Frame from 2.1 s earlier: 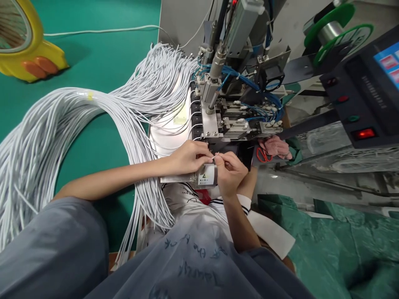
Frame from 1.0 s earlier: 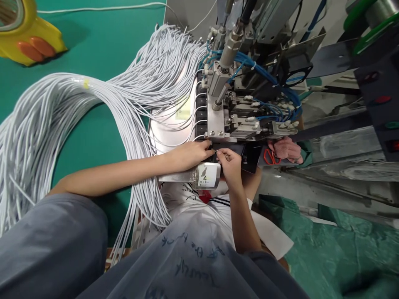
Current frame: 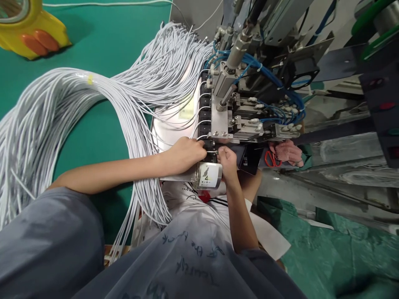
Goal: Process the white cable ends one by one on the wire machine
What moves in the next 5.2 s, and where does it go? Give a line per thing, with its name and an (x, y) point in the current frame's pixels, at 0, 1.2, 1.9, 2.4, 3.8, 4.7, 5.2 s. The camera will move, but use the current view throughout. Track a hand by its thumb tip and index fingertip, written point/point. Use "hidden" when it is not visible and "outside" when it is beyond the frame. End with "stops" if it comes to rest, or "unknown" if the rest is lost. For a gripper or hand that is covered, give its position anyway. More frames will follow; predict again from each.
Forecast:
white cable: (211, 152) (197, 137) (197, 137) (197, 137) (197, 137) hidden hidden
white cable: hidden (175, 173) (221, 167) (221, 164) (216, 151) (203, 136) (198, 137)
left hand: (195, 153)/(194, 157) (221, 207)/(222, 202) (219, 170)/(222, 175) (219, 167)/(218, 170) (205, 155)/(214, 151) (191, 141)/(195, 140) (212, 172)/(208, 171)
right hand: (219, 146)/(220, 155) (197, 195)/(198, 201) (225, 168)/(222, 171) (225, 165)/(221, 169) (220, 149)/(219, 157) (177, 188)/(174, 186) (169, 187)/(165, 189)

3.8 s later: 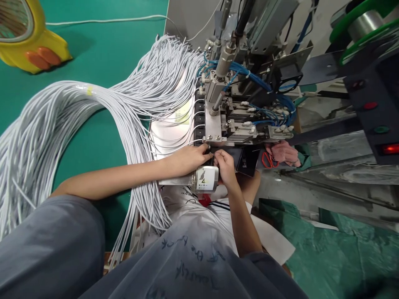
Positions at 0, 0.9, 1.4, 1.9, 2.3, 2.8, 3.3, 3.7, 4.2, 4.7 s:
white cable: (212, 154) (198, 139) (194, 140) stops
white cable: hidden hidden (163, 192) (168, 171) (225, 188) (218, 188) (216, 181) (217, 176) (213, 155) (212, 155)
left hand: (201, 158)/(210, 154) (187, 144)/(190, 144) (208, 175)/(204, 173) (218, 200)/(219, 191) (217, 187)/(221, 189) (218, 191)/(220, 194) (212, 178)/(211, 180) (214, 177)/(212, 179) (203, 157)/(205, 157) (199, 158)/(210, 154)
right hand: (215, 152)/(216, 159) (174, 191)/(172, 190) (167, 191)/(163, 193) unknown

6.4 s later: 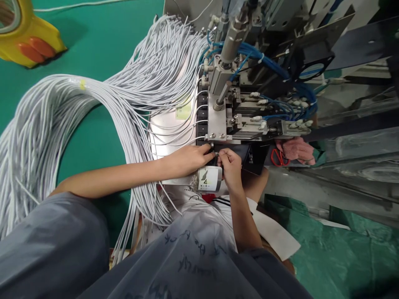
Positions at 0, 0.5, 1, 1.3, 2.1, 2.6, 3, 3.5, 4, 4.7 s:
white cable: (215, 154) (212, 154) (201, 137) (197, 139) stops
white cable: hidden hidden hidden (180, 202) (221, 199) (221, 187) (219, 175) (216, 155) stops
left hand: (200, 158)/(210, 154) (196, 157)/(200, 157) (189, 145)/(195, 140) (217, 191)/(218, 182) (220, 199)/(224, 202) (213, 182)/(216, 181) (216, 177)/(213, 178) (202, 157)/(209, 154) (202, 157)/(214, 152) (205, 157)/(214, 152)
right hand: (220, 151)/(219, 157) (219, 149)/(218, 158) (186, 189)/(184, 186) (180, 197)/(176, 197) (226, 197)/(223, 192) (223, 188)/(219, 193) (225, 171)/(220, 177) (224, 151)/(222, 160) (220, 151)/(219, 159) (220, 150)/(220, 154)

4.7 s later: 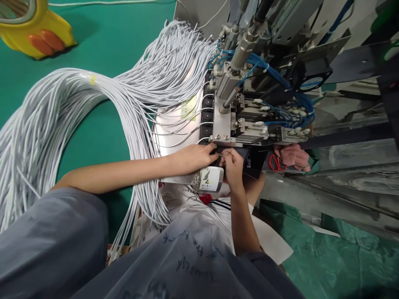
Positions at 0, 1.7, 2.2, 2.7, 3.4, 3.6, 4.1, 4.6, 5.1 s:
white cable: (219, 154) (197, 134) (200, 142) stops
white cable: hidden (156, 188) (230, 206) (227, 203) (226, 197) (224, 192) (225, 173) (219, 156) (219, 156)
left hand: (208, 158)/(216, 154) (205, 161)/(205, 163) (226, 208)/(228, 203) (225, 200)/(224, 202) (225, 198)/(221, 199) (222, 190)/(219, 190) (220, 174)/(218, 175) (207, 158)/(212, 156) (208, 158)/(218, 155)
right hand: (223, 152)/(222, 156) (159, 190)/(158, 196) (229, 203)/(231, 198) (232, 199)/(226, 196) (229, 191)/(224, 198) (229, 187)/(222, 191) (230, 170)/(223, 174) (223, 154)/(221, 158) (222, 152)/(221, 156)

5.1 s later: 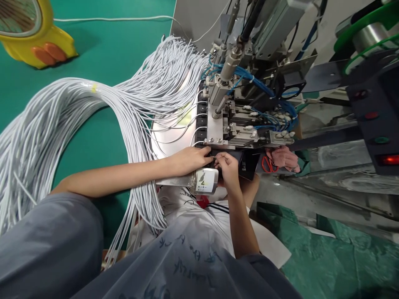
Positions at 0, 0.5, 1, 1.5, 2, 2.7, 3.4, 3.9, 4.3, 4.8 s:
white cable: (213, 158) (213, 157) (209, 157) (209, 157) (204, 145) (196, 143) stops
white cable: hidden hidden hidden hidden (154, 198) (217, 179) (214, 175) (214, 171) (217, 161) (215, 157)
left hand: (204, 161)/(212, 158) (204, 160)/(212, 157) (191, 158)/(191, 162) (192, 158)/(192, 162) (192, 151)/(194, 154) (217, 176)/(218, 180) (215, 176)/(212, 178) (208, 166)/(204, 168) (208, 163)/(211, 163) (202, 160)/(211, 156)
right hand: (217, 155)/(216, 158) (216, 154)/(216, 162) (217, 154)/(217, 163) (218, 151)/(219, 161) (157, 197)/(153, 198) (217, 177)/(220, 172) (217, 173)/(215, 173) (217, 172)/(214, 178) (222, 162)/(217, 163) (217, 155)/(216, 158)

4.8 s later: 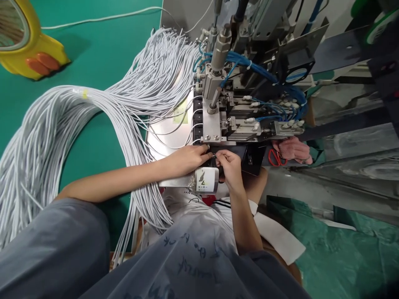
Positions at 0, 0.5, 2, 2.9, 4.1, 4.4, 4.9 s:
bundle of white cables: (84, 95) (84, 95) (84, 95) (90, 96) (103, 97) (100, 98) (98, 96)
white cable: (213, 155) (213, 154) (195, 141) (192, 143) stops
white cable: hidden hidden hidden (170, 196) (177, 201) (177, 205) (179, 201)
left hand: (201, 158)/(210, 154) (202, 158)/(210, 154) (187, 150)/(193, 145) (174, 64)/(176, 64) (187, 47)/(184, 41) (191, 63)/(191, 55) (181, 88)/(190, 77)
right hand: (217, 153)/(216, 156) (217, 152)/(215, 157) (204, 184)/(200, 186) (173, 206)/(170, 202) (178, 211)/(178, 200) (177, 215)/(177, 203) (179, 207)/(177, 200)

